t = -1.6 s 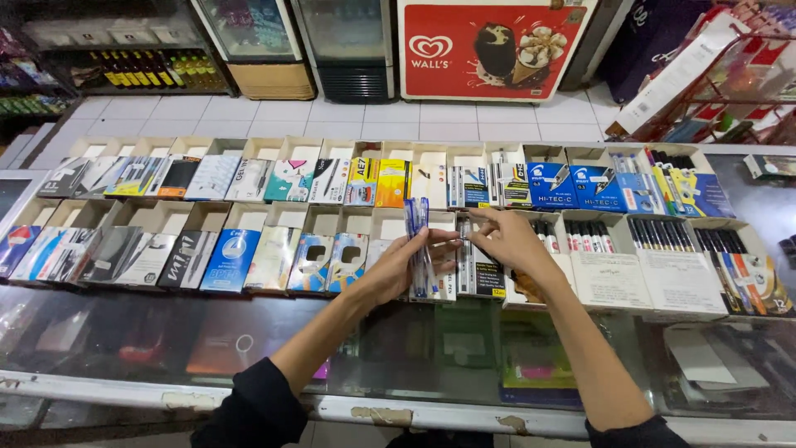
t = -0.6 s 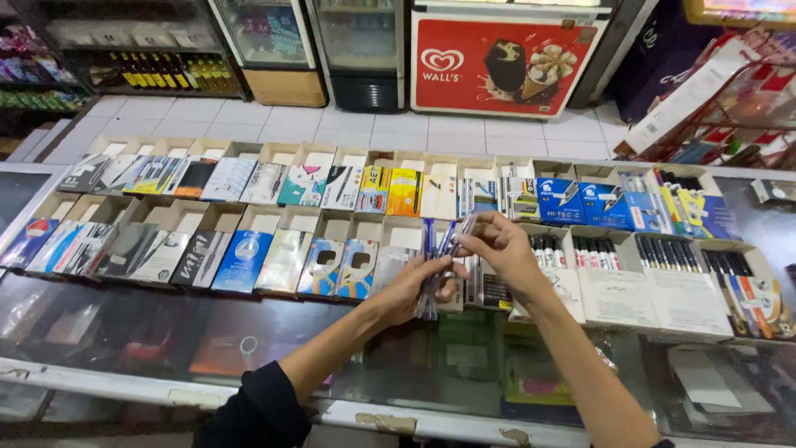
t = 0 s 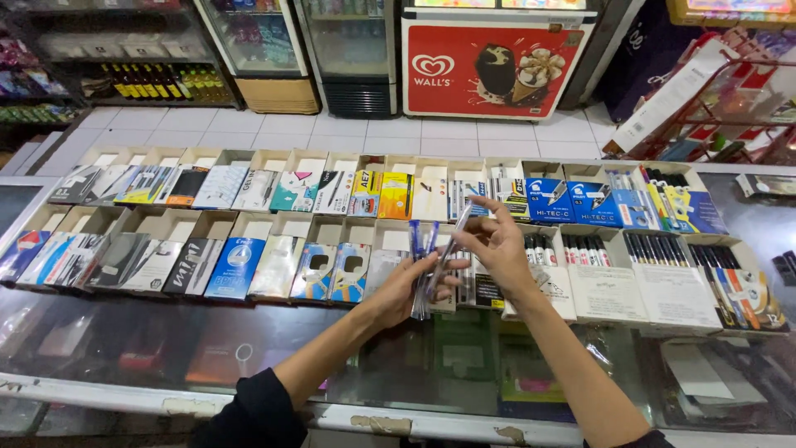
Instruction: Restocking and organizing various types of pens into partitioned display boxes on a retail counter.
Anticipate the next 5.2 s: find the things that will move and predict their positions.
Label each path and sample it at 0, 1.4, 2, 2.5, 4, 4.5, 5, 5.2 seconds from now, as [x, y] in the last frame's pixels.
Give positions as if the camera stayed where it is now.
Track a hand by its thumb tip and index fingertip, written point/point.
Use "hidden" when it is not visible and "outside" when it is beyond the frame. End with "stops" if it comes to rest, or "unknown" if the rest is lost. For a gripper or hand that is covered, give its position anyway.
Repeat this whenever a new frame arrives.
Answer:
bunch of blue pens: [422, 268] [423, 258] [540, 226] [607, 200] [600, 203] [631, 204] [670, 252] [622, 261]
clear-barrelled pen: [453, 241] [547, 200] [708, 134] [671, 149] [644, 193] hidden hidden hidden
left hand: [435, 252]/[453, 247] [443, 247]/[468, 256] [565, 221]/[554, 194] [629, 191]/[621, 172] [620, 193]/[616, 174] [654, 195]/[653, 181] [697, 241]/[708, 231] [650, 251]/[664, 237]
right hand: [455, 237]/[474, 195] [562, 188]/[600, 168] [706, 123]/[749, 96] [667, 140]/[689, 109] [650, 176]/[641, 176] [666, 189]/[650, 172] [677, 236]/[666, 225] [649, 231]/[636, 217]

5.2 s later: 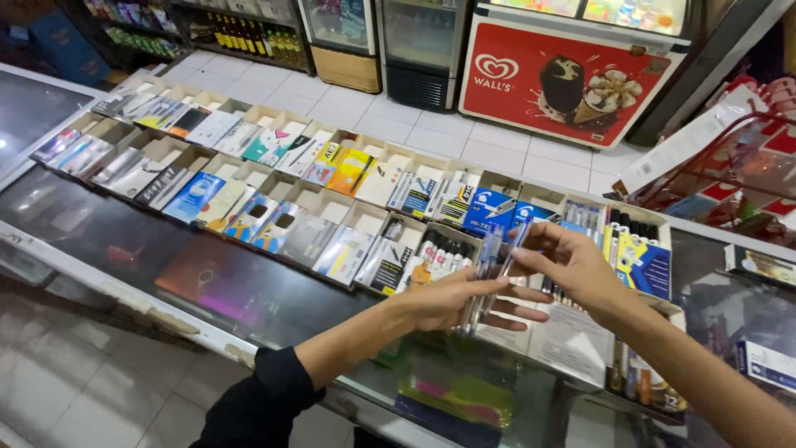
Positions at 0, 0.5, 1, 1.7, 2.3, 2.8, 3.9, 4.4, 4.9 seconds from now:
bunch of blue pens: [483, 279] [350, 194] [345, 186] [343, 183] [349, 186] [335, 193] [333, 196] [339, 182] [339, 183]
blue-capped pen: [509, 264] [452, 128] [414, 161] [402, 172] [394, 169] [385, 165] stops
blue-capped pen: hidden hidden hidden hidden [353, 179] [426, 124] [412, 168] [413, 178] [405, 173]
left hand: [506, 274]/[537, 267] [367, 187]/[388, 182] [359, 178]/[382, 175] [356, 175]/[380, 171] [360, 181]/[379, 183] [355, 172]/[381, 171] [359, 177]/[383, 176] stops
right hand: [516, 255]/[515, 239] [457, 122]/[483, 91] [408, 153]/[425, 133] [399, 163]/[412, 148] [353, 170]/[359, 162] [426, 120]/[453, 93] [411, 165]/[421, 140] [414, 170]/[421, 152] [398, 158]/[403, 142]

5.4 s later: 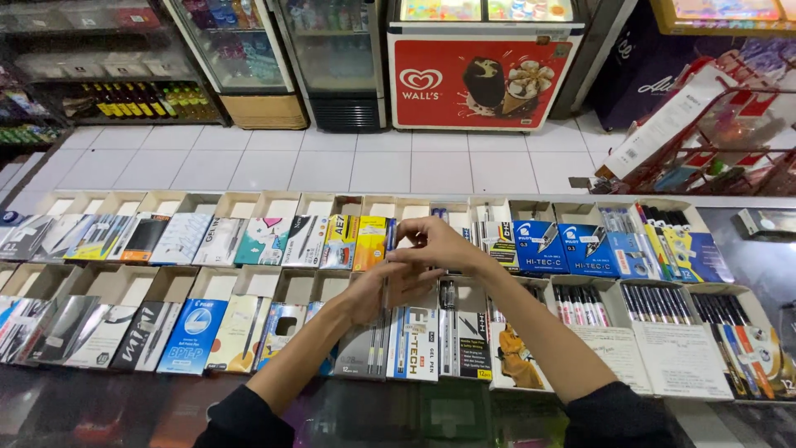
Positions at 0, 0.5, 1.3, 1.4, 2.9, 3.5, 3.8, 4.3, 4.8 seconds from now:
blue-capped pen: [388, 260] [478, 177] [450, 225] [449, 225] [454, 235] stops
left hand: [407, 264]/[422, 255] [399, 254]/[426, 248] [398, 251]/[426, 247] [398, 251]/[426, 246] [484, 404]/[503, 332] [496, 388]/[516, 351] [509, 396]/[525, 354] [511, 373]/[520, 328] [423, 350]/[405, 301]
right hand: [390, 258]/[392, 250] [477, 177]/[498, 145] [445, 224]/[452, 202] [445, 225]/[452, 203] [480, 198]/[487, 204] [489, 159]/[489, 151] [606, 196]/[606, 187] [720, 303]/[705, 286] [713, 365]/[691, 344]

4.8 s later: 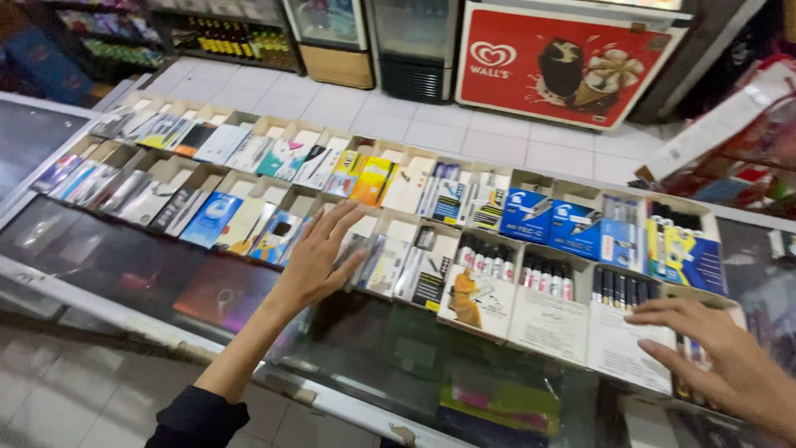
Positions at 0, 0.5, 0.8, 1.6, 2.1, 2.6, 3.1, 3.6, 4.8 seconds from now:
left hand: [367, 255]/[364, 212] [347, 256]/[350, 223] [340, 255]/[342, 219] [376, 154]/[375, 128] [389, 141]/[395, 142] [392, 148]/[397, 146] [416, 168]/[426, 149] [435, 183]/[434, 148] [426, 317]/[425, 259]
right hand: [649, 353]/[637, 331] [578, 346]/[567, 324] [526, 342]/[518, 322] [426, 303]/[421, 290] [437, 292]/[434, 279] [443, 287]/[440, 278] [454, 283]/[449, 276] [491, 279]/[492, 265] [727, 379]/[757, 369]

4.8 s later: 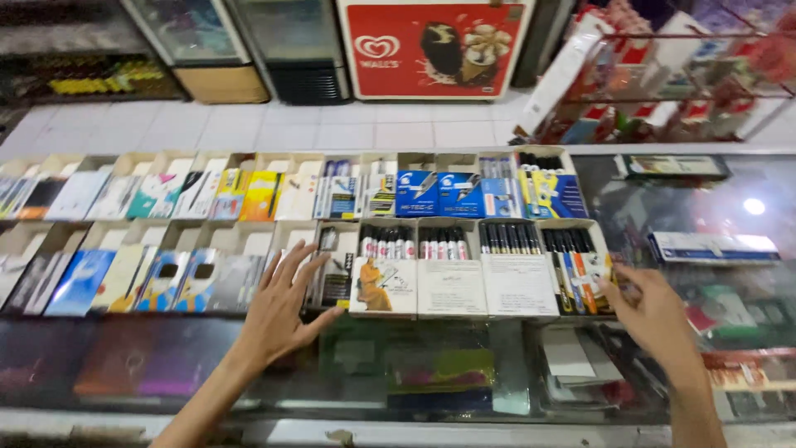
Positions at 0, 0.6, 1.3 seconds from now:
left hand: [340, 310]/[326, 253] [188, 330]/[204, 310] outside/[80, 431]
right hand: [604, 288]/[625, 273] [529, 327]/[525, 294] [234, 405]/[226, 368]

